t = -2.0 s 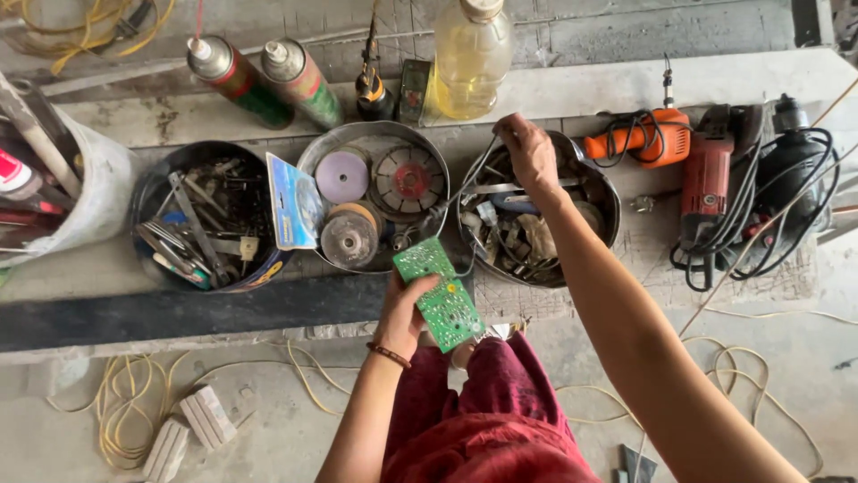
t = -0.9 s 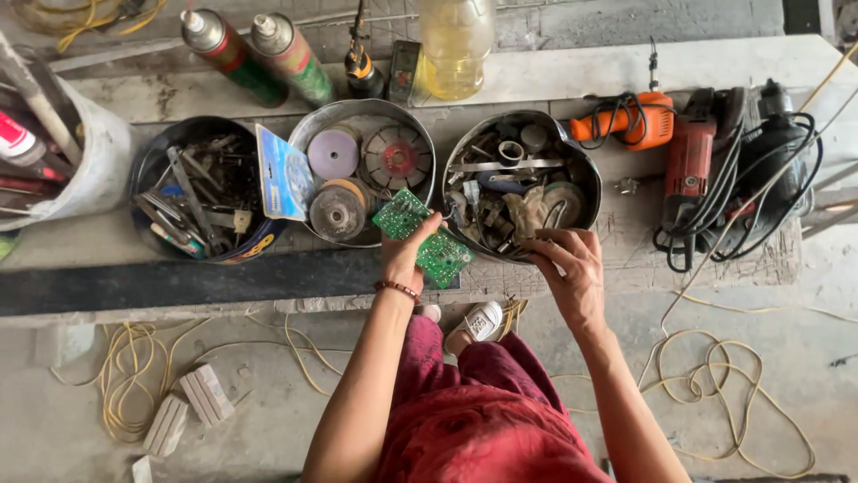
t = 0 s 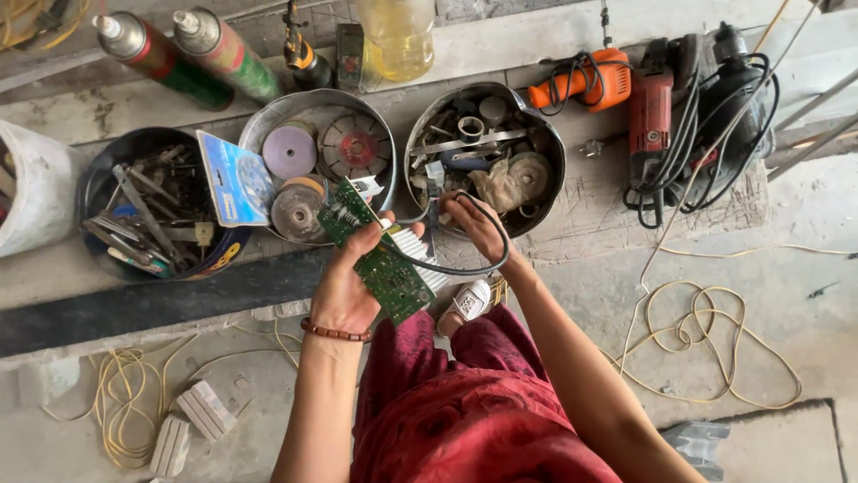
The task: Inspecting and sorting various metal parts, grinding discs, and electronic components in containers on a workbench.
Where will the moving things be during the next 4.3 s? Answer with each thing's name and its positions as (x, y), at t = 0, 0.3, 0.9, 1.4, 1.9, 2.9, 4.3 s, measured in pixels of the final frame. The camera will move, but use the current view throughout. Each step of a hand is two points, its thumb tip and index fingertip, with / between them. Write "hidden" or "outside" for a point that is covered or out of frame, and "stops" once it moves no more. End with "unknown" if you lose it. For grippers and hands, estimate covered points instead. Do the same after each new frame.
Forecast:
green circuit board: (378, 251) (404, 242) (437, 236) (441, 257) (427, 258) (425, 255) (420, 251)
black power cord with plug: (483, 268) (513, 248) (537, 261) (515, 245) (492, 240) (466, 225) (465, 232)
left hand: (371, 228)/(376, 206) (399, 217)/(418, 208) (456, 210)/(451, 207) (448, 235)/(450, 229) (439, 236)/(435, 224) (427, 238)/(403, 230) (434, 239)/(389, 228)
right hand: (450, 205)/(440, 206) (514, 172)/(495, 173) (525, 185)/(529, 188) (475, 209)/(478, 210) (462, 239)/(453, 231) (481, 194)/(482, 179) (485, 201)/(483, 184)

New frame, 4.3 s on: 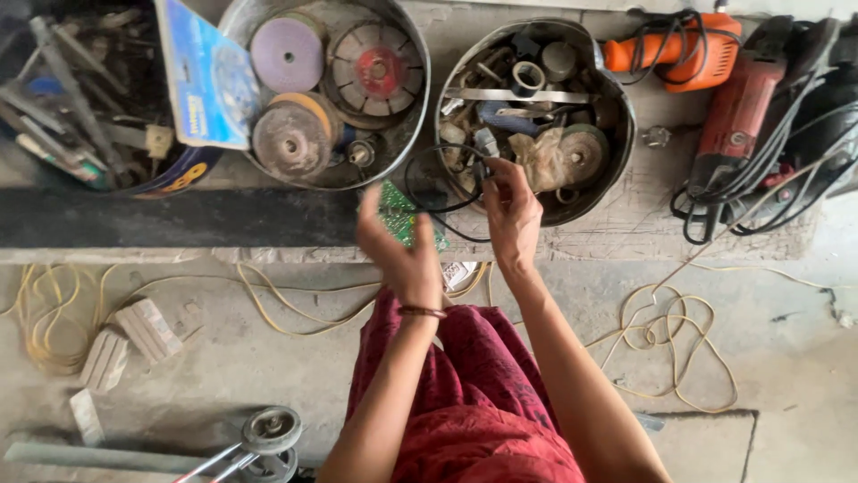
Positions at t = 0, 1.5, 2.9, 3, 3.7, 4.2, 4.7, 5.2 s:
black power cord with plug: (456, 204) (499, 195) stops
grinding disc with blue and yellow label: (581, 154) (622, 102) (282, 145) (274, 140) (299, 143) stops
left hand: (422, 213)/(372, 189) (497, 181)/(498, 127) (281, 162)/(269, 164) (271, 163)/(256, 163) (300, 179)/(299, 167) (322, 163)/(285, 132) (448, 163)/(455, 145) (484, 135)/(490, 114)
right hand: (489, 182)/(492, 160) (621, 134)/(635, 131) (437, 205)/(430, 196) (438, 204)/(431, 195) (429, 209)/(422, 200) (444, 228)/(436, 218) (530, 207)/(532, 203) (527, 167)/(554, 152)

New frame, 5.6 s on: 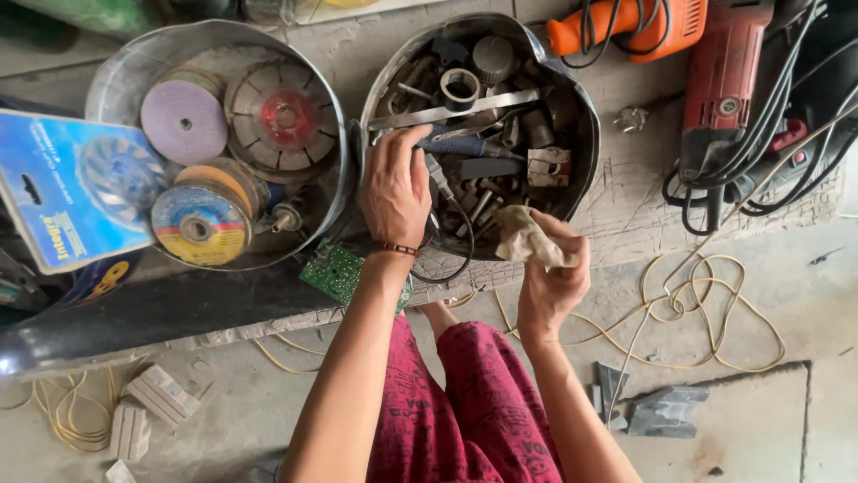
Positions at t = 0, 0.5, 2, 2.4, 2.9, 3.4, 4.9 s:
black power cord with plug: (464, 255) (464, 255) (464, 255) (464, 255) (459, 246) (448, 277) (450, 281)
crumpled beige rag: (528, 239) (559, 214) (492, 230) stops
short metal pipe fitting: (460, 89) (460, 89) (463, 81) (481, 120) (466, 150) (452, 178) hidden
left hand: (422, 150)/(426, 125) (422, 153)/(426, 126) (399, 158)/(399, 104) (423, 149)/(410, 104) (433, 148)/(406, 112) (428, 145)/(395, 111) (427, 146)/(395, 112)
right hand: (523, 236)/(541, 238) (556, 228)/(558, 217) (467, 109)/(468, 82) (475, 131)/(490, 122) (442, 148)/(453, 128) (464, 216)/(477, 215) (463, 157)/(482, 125)

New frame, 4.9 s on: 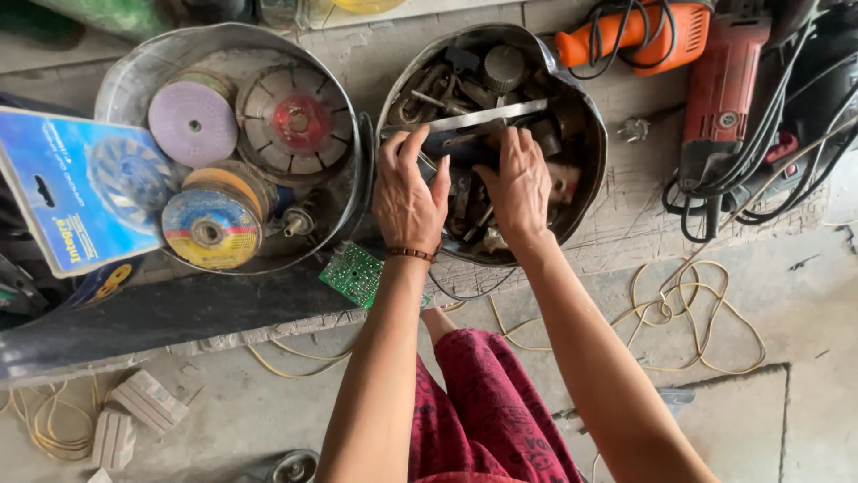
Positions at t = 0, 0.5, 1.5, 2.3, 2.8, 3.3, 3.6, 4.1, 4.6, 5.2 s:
dark blue-handled screwdriver: (466, 148) (469, 156) (548, 201) (601, 157) (607, 237) (567, 200) (588, 151) (585, 181) (578, 240) (589, 205)
right hand: (480, 168)/(499, 137) (490, 182)/(508, 159) (540, 215)/(564, 193) (584, 165)/(615, 144) (590, 244)/(614, 227) (555, 214)/(579, 198) (574, 169)/(603, 157) (573, 191)/(595, 177) (565, 253)/(590, 237) (576, 216)/(604, 201)

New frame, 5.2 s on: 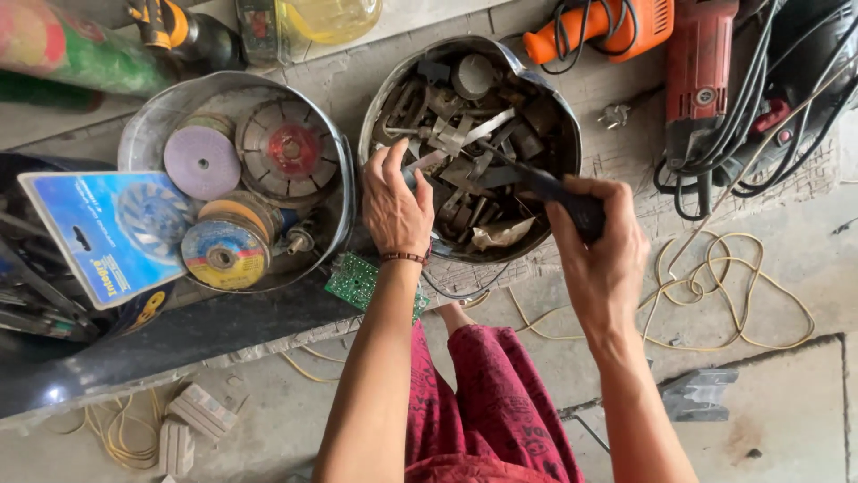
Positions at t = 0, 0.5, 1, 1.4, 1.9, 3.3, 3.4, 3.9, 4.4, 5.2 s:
dark blue-handled screwdriver: (556, 193) (590, 237) (668, 233) (633, 211) (631, 212) (662, 265) (652, 273) (578, 277) (523, 276) (457, 256)
left hand: (418, 168)/(398, 139) (422, 167)/(409, 139) (435, 174)/(433, 168) (496, 196)/(495, 187) (475, 168)/(484, 162) (455, 146)/(453, 134) (451, 149)/(452, 128) (399, 180)/(407, 154) (387, 185)/(409, 144) (356, 187)/(339, 140)
right hand: (555, 204)/(581, 187) (586, 242)/(613, 228) (677, 245)/(696, 245) (631, 204)/(651, 201) (626, 205)/(646, 200) (703, 277)/(697, 292) (699, 285)/(693, 297) (625, 277)/(617, 277) (515, 278)/(533, 266) (456, 260)/(475, 248)

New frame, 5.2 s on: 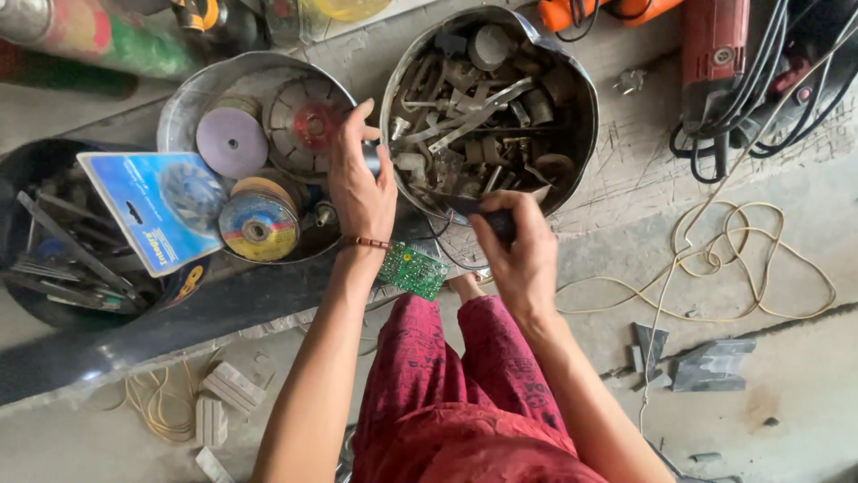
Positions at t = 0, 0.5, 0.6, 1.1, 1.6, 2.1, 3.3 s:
dark blue-handled screwdriver: (480, 213) (596, 197) (603, 200) (614, 224) (547, 218) (604, 218) (597, 205)
left hand: (382, 151)/(366, 103) (430, 183)/(427, 171) (451, 199)/(443, 183) (451, 220)/(445, 202) (440, 214)/(442, 193) (460, 217)/(443, 185) (401, 222)/(392, 212)
right hand: (479, 218)/(498, 205) (606, 201)/(626, 198) (613, 207)/(638, 206) (623, 222)/(642, 215) (561, 212)/(569, 213) (598, 218)/(620, 216) (590, 211)/(608, 214)

